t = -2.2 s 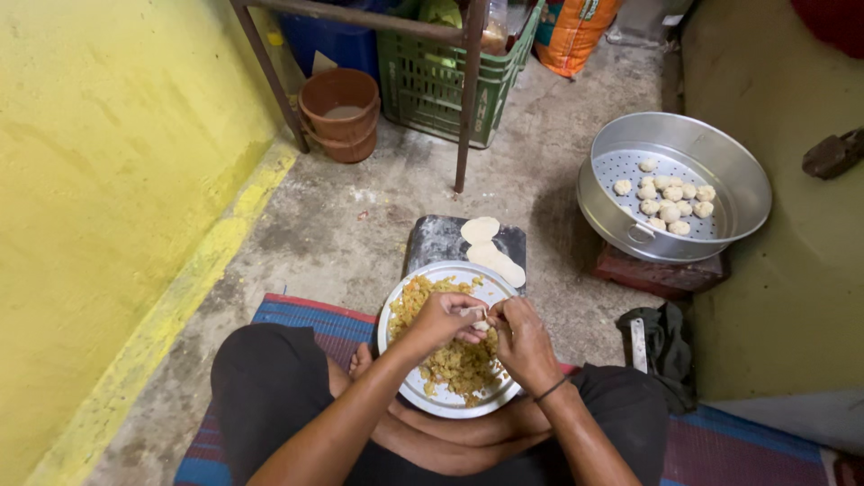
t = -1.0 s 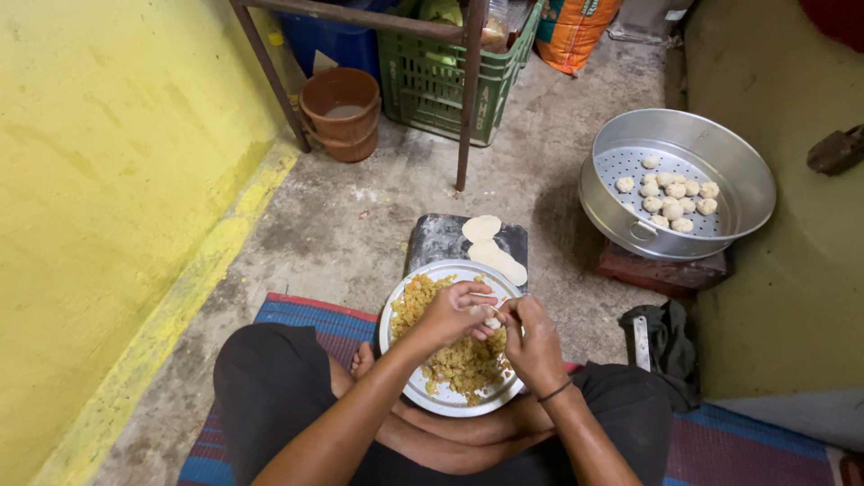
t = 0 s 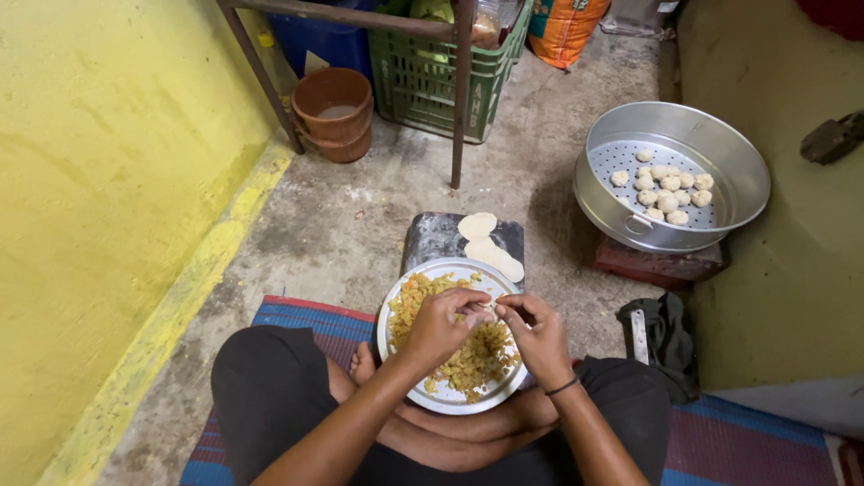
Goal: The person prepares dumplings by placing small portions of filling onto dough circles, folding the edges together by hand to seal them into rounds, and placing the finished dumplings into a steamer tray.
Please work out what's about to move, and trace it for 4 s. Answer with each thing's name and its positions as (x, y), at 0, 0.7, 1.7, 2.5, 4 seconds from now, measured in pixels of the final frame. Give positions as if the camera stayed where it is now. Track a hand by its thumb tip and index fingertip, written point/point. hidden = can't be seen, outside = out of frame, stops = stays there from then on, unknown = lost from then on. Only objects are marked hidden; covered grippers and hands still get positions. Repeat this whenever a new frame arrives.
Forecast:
pleated white dumpling: (487, 312) (492, 285) (481, 282) (490, 314) (618, 144)
round dough wrapper: (509, 269) (509, 269) (509, 269) (509, 269) (526, 250)
left hand: (485, 316)/(487, 300) (486, 287)/(495, 251) (471, 273)/(488, 268) (458, 266)/(458, 323) (496, 257)/(493, 250)
right hand: (501, 310)/(500, 304) (500, 300)/(500, 280) (504, 291)/(501, 284) (497, 315)/(492, 313) (531, 249)/(526, 251)

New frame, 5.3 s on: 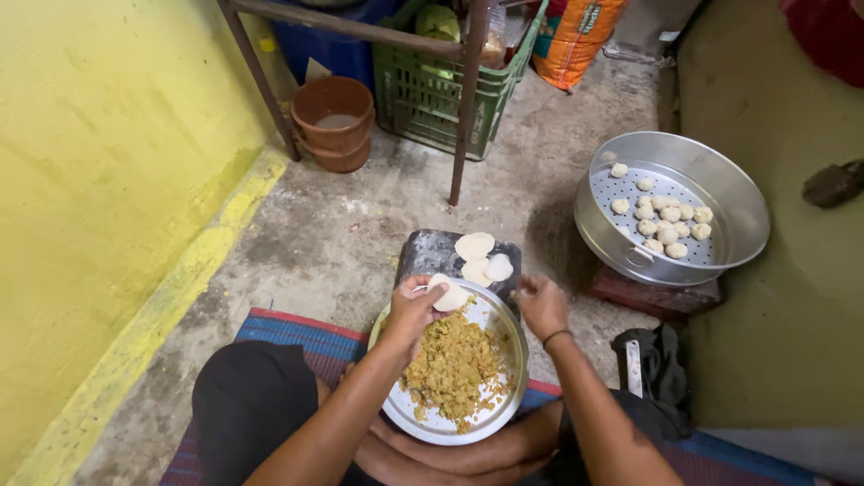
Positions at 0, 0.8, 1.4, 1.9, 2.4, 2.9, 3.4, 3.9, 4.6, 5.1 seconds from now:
round dough wrapper: (447, 293) (455, 315) (452, 326) (473, 328) (468, 334) (464, 334) (465, 334) (470, 338) stops
left hand: (444, 284)/(438, 280) (447, 295)/(462, 301) (455, 315)/(451, 314) (462, 332)/(472, 322) (472, 336)/(479, 315) (463, 319)/(471, 316) (469, 325)/(472, 317) (466, 329)/(475, 319) (478, 341)/(484, 317) (473, 333)/(483, 322)
right hand: (514, 289)/(520, 279) (501, 331)/(502, 324) (491, 367)/(493, 361) (488, 346)/(479, 323) (490, 336)/(487, 319) (493, 339)/(493, 332) (498, 351)/(499, 341) (502, 332)/(499, 330) (505, 330)/(503, 333) (495, 344)/(495, 334)

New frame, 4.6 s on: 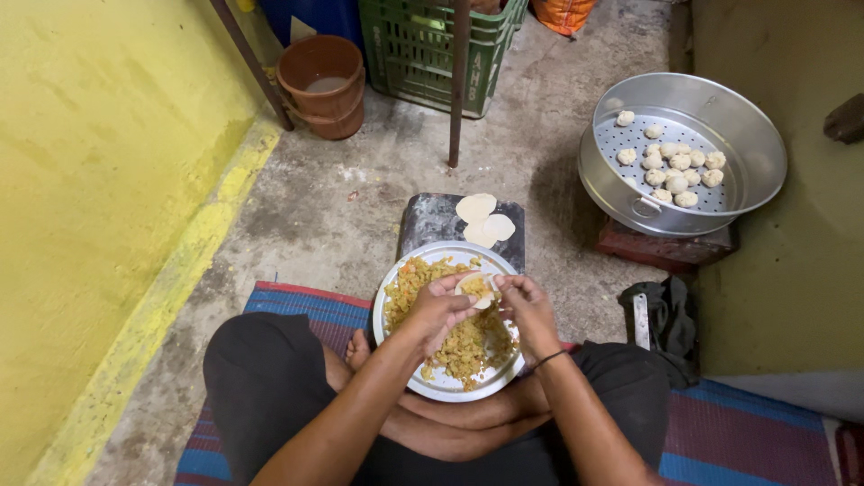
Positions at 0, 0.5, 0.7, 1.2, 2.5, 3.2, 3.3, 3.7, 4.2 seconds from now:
left hand: (475, 296)/(480, 272) (469, 288)/(479, 276) (472, 288)/(479, 281) (478, 296)/(482, 286) (476, 294)/(484, 290) (478, 294)/(484, 288) (479, 294)/(486, 292) (472, 287)/(482, 285) (482, 294)/(493, 292)
right hand: (502, 284)/(501, 287) (492, 297)/(492, 287) (493, 296)/(492, 289) (496, 298)/(494, 292) (491, 303)/(493, 288) (498, 303)/(495, 298) (494, 304)/(492, 299) stops

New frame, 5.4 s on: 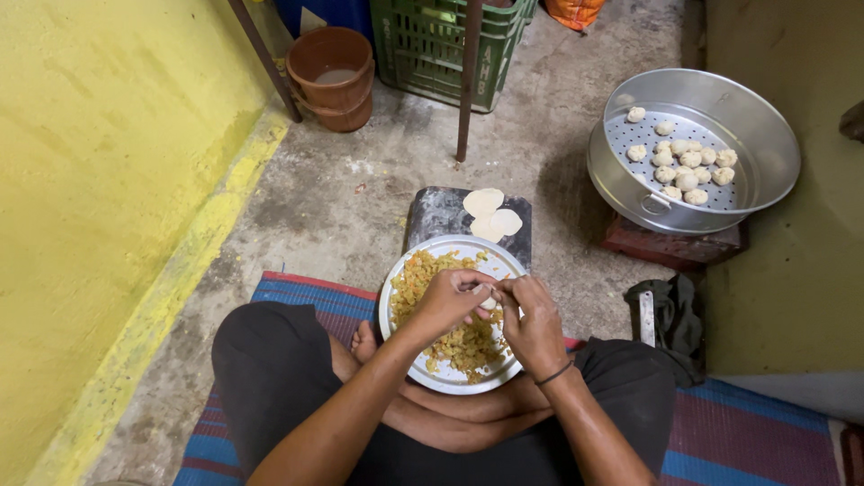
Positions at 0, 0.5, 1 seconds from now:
left hand: (490, 290)/(496, 285) (487, 288)/(500, 277) (483, 273)/(502, 285)
right hand: (505, 296)/(503, 290) (509, 293)/(514, 276) (504, 292)/(502, 288)

